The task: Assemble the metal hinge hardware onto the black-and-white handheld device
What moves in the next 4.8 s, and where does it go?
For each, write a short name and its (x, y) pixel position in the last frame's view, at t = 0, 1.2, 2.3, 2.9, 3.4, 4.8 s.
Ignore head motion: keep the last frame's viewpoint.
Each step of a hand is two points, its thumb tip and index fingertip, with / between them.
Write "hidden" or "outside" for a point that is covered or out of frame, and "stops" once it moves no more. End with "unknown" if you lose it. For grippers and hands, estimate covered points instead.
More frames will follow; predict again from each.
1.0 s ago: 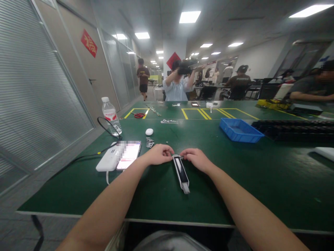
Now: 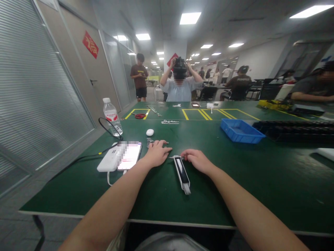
left hand: (169, 153)/(173, 149) (181, 153)/(180, 153) (174, 153)/(177, 153) (179, 157)/(178, 157) stops
right hand: (189, 158)/(180, 158) (183, 151)/(181, 154) (189, 156)/(187, 158) (186, 157)/(186, 160) (186, 157)/(185, 159) (182, 158)/(180, 152)

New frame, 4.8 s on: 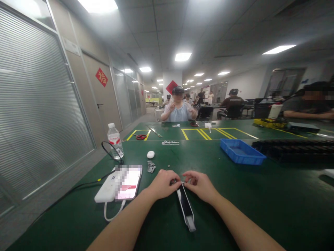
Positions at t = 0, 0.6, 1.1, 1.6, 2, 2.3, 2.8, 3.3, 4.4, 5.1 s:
left hand: (181, 184)/(181, 184) (179, 184)/(181, 185) (178, 184)/(181, 184) (169, 177)/(172, 174) (163, 178)/(166, 176) (161, 176)/(166, 171) (169, 179)/(171, 176) (169, 180)/(170, 179) (169, 184)/(172, 182) (171, 186)/(173, 184)
right hand: (185, 184)/(182, 177) (185, 185)/(180, 179) (185, 184)/(181, 180) (186, 184)/(180, 179) (186, 185)/(181, 180) (186, 186)/(181, 180) (187, 186)/(182, 181) (186, 186)/(183, 183) (186, 186)/(184, 184) (186, 185)/(186, 185)

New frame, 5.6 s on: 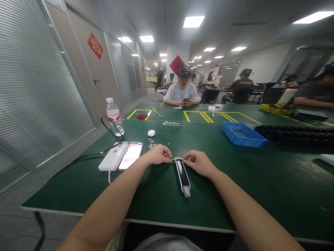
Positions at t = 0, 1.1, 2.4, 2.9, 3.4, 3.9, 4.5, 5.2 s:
left hand: (172, 162)/(172, 160) (172, 163)/(172, 160) (175, 162)/(176, 159) (174, 163)/(177, 159) (162, 154)/(166, 149) (166, 152)/(168, 150) (163, 151)/(167, 151) (162, 150)/(166, 148)

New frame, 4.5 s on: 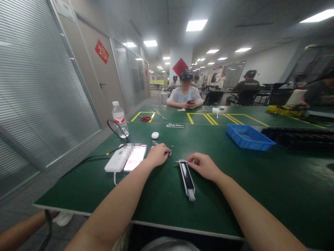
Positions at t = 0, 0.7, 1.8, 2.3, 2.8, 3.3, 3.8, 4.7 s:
small metal nut: hidden hidden (168, 153) (184, 154) (188, 156) (192, 161) stops
left hand: (168, 153)/(171, 153) (166, 152)/(170, 150) (167, 152)/(168, 153) (183, 154)/(184, 155) (185, 155)/(187, 155) (168, 154)/(172, 152) (178, 160)/(179, 158) (178, 165)/(181, 162)

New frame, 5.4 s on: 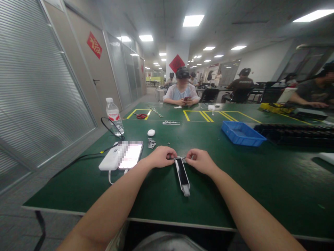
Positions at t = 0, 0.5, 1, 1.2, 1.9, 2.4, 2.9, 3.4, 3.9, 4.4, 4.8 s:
right hand: (188, 159)/(187, 160) (186, 160)/(187, 160) (185, 160)/(185, 160) (186, 161)/(184, 160) (188, 163)/(187, 164) (187, 158)/(188, 159) (184, 159)/(186, 157) (185, 159)/(184, 154) (185, 160)/(184, 155) stops

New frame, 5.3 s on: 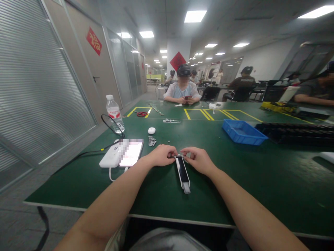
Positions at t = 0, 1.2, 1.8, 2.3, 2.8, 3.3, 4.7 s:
small metal fastener: hidden hidden (163, 145) (171, 150) (171, 154) (171, 155) (171, 157)
left hand: (174, 160)/(177, 158) (159, 148)/(166, 143) (160, 147)/(164, 144) (170, 151)/(173, 146) (170, 156)/(173, 152) (170, 157)/(173, 152) (171, 162)/(174, 154)

